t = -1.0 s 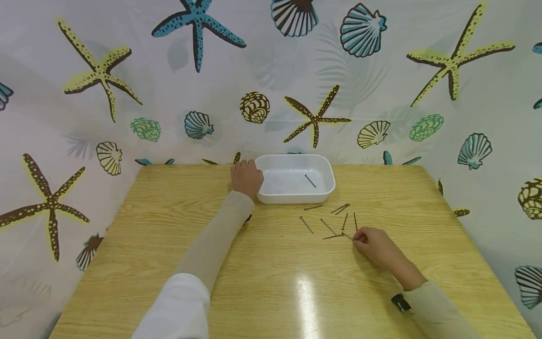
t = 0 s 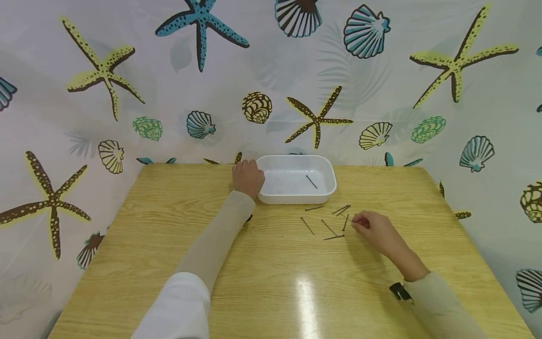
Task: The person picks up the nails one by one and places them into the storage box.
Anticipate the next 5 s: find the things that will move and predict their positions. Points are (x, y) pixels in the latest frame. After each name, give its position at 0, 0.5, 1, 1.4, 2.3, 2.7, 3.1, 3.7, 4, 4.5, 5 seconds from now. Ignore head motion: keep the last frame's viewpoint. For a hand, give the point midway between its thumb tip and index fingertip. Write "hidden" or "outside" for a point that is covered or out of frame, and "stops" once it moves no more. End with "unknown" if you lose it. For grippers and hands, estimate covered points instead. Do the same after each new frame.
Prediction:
thin dark metal nail: (348, 220) (340, 211) (331, 206) (325, 198) (312, 184) (307, 181) stops
right hand: (350, 221) (343, 214) (334, 208) (329, 203) (316, 189) (311, 185) stops

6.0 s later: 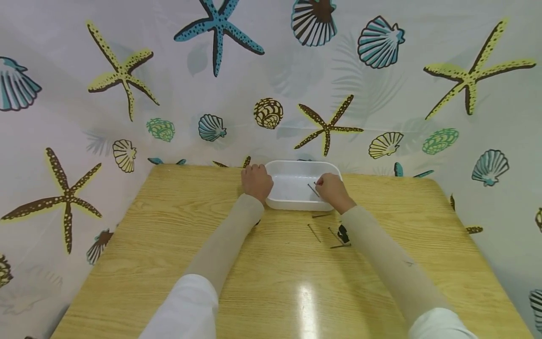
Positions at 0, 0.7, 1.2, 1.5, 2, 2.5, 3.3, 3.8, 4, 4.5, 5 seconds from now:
right hand: (318, 186) (334, 185) (349, 195) (352, 202) (346, 221) (338, 229) (337, 233) (337, 234) (337, 234) (338, 234) (338, 229)

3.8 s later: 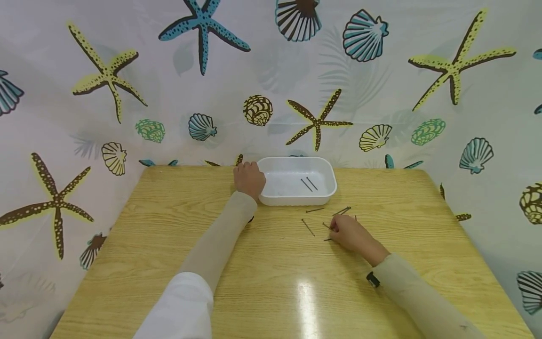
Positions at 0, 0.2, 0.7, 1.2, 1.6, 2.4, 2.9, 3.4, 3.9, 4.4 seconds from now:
thin dark metal nail: (329, 227) (328, 229) (329, 228) (329, 222) (328, 218) (325, 204) (320, 192) (313, 185) (308, 180) (304, 179)
right hand: (330, 227) (330, 228) (331, 228) (331, 223) (331, 220) (327, 208) (323, 197) (316, 189) (310, 185) (306, 183)

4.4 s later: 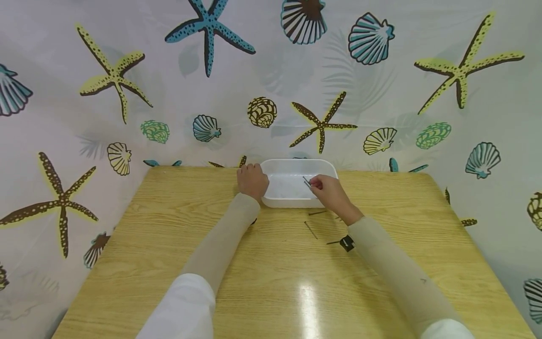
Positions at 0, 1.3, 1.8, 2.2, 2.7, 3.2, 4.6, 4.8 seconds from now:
right hand: (309, 185) (306, 186) (307, 188) (307, 188) (307, 189) (307, 189) (325, 187) (334, 188)

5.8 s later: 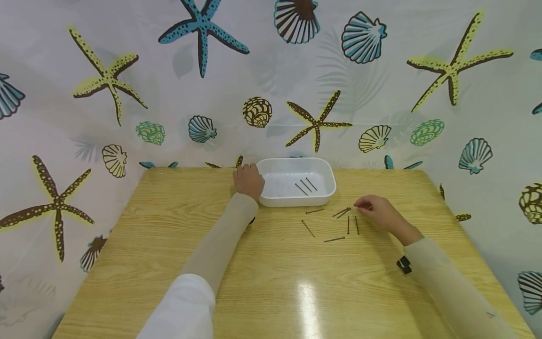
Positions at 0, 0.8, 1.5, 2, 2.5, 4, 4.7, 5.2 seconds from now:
thin dark metal nail: (357, 225) (356, 225) (353, 229) (351, 231) (351, 231) (350, 220) (347, 209) (336, 201)
right hand: (354, 206) (353, 217) (356, 223) (353, 227) (353, 228) (352, 220) (348, 211) (338, 203)

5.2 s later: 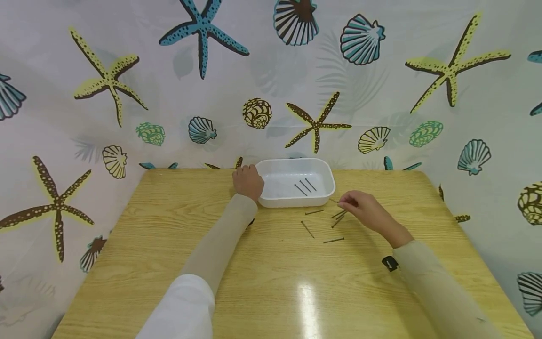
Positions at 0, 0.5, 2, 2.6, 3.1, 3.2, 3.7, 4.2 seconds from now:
thin dark metal nail: (335, 202) (323, 193) (295, 185) (295, 188) (293, 188) stops
right hand: (337, 204) (326, 196) (299, 188) (299, 189) stops

